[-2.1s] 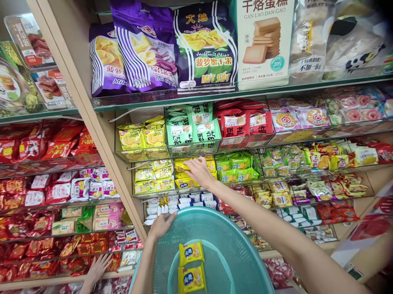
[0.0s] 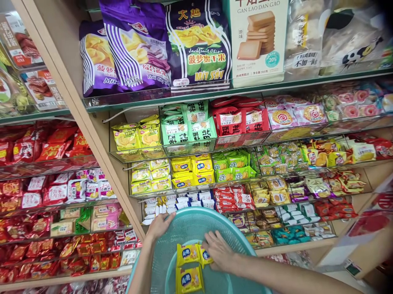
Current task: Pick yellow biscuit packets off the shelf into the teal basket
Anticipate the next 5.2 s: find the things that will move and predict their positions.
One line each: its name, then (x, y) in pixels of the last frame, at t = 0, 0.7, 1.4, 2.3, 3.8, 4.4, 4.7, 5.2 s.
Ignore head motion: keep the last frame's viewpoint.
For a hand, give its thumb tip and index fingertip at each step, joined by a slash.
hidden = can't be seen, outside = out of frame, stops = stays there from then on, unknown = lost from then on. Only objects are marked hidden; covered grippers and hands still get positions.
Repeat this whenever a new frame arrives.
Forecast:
yellow biscuit packet: (208, 255) (209, 256) (198, 257) stops
yellow biscuit packet: hidden hidden hidden (177, 163) (178, 168) (189, 197) (203, 255) (208, 274)
left hand: (175, 213)/(171, 224) (174, 213)/(168, 225) (173, 213)/(167, 225) (168, 215)/(164, 227) stops
right hand: (213, 270)/(202, 245) (201, 262)/(196, 237) (184, 167)/(175, 163) (183, 168)/(180, 169) (180, 172)/(180, 165) (188, 192)/(188, 190) (203, 257)/(201, 247) (220, 284)/(209, 268)

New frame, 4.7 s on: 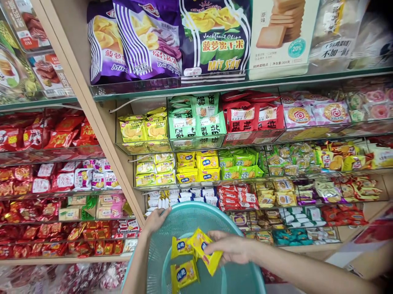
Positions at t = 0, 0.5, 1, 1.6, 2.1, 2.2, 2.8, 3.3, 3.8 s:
teal plastic basket: (194, 256) (194, 257) (194, 258) (194, 262) stops
yellow biscuit packet: (205, 250) (209, 268) (213, 274) (217, 286) (213, 285) (213, 287) outside outside outside
right hand: (205, 252)/(203, 243) (220, 279)/(210, 263) (223, 283)/(210, 265) outside (195, 288)/(201, 276) (198, 292)/(204, 277) outside/(198, 270) outside/(200, 267) outside/(202, 276)

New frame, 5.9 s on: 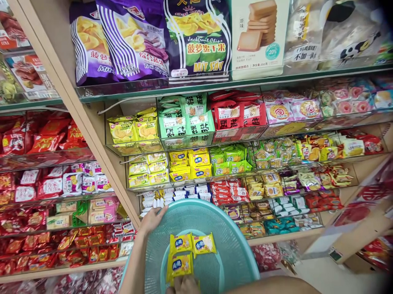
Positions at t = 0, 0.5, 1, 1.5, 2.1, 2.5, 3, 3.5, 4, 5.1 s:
teal plastic basket: (190, 255) (191, 253) (191, 247) (189, 248) (187, 247) (187, 247) (188, 246) (185, 248) (184, 245) (186, 240)
left hand: (167, 207)/(162, 219) (168, 207)/(163, 218) (168, 207)/(163, 218) (165, 207)/(160, 220) (162, 210)/(157, 222) (162, 210)/(157, 223) (161, 211)/(158, 222) (157, 213)/(152, 226) stops

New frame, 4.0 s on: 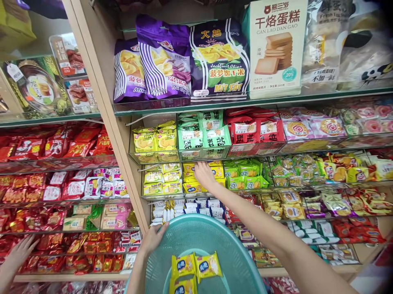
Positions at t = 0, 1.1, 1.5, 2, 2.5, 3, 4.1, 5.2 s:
teal plastic basket: (196, 263) (197, 258) (197, 258) (197, 263) (201, 267) (205, 273) (204, 279) (201, 280)
yellow biscuit packet: (190, 168) (190, 168) (190, 168) (192, 168) (203, 177) (223, 274) outside outside
left hand: (168, 223)/(162, 236) (170, 222)/(165, 235) (170, 221)/(165, 234) (171, 220)/(166, 233) (177, 217)/(170, 230) (183, 215)/(177, 227) (177, 220)/(171, 233) (175, 221)/(169, 234)
right hand: (197, 169)/(196, 164) (199, 170)/(194, 163) (199, 171)/(195, 169) (197, 172)/(196, 168) (208, 184)/(205, 176) (229, 286)/(220, 267) outside outside/(197, 290)

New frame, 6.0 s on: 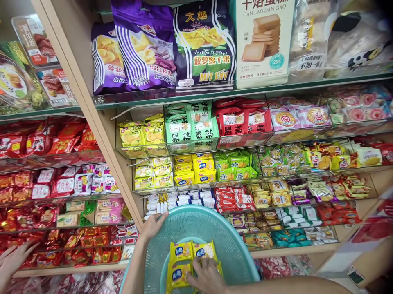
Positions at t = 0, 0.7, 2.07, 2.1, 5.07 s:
right hand: (195, 282)/(189, 274) (190, 226)/(187, 208) (206, 169)/(206, 161) (206, 169)/(206, 161) unknown

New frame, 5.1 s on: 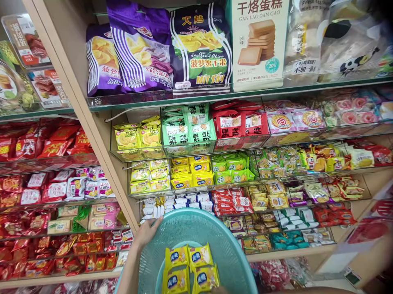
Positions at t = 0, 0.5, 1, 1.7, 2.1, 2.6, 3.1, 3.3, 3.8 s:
teal plastic basket: (187, 261) (189, 255) (189, 255) (188, 250) stops

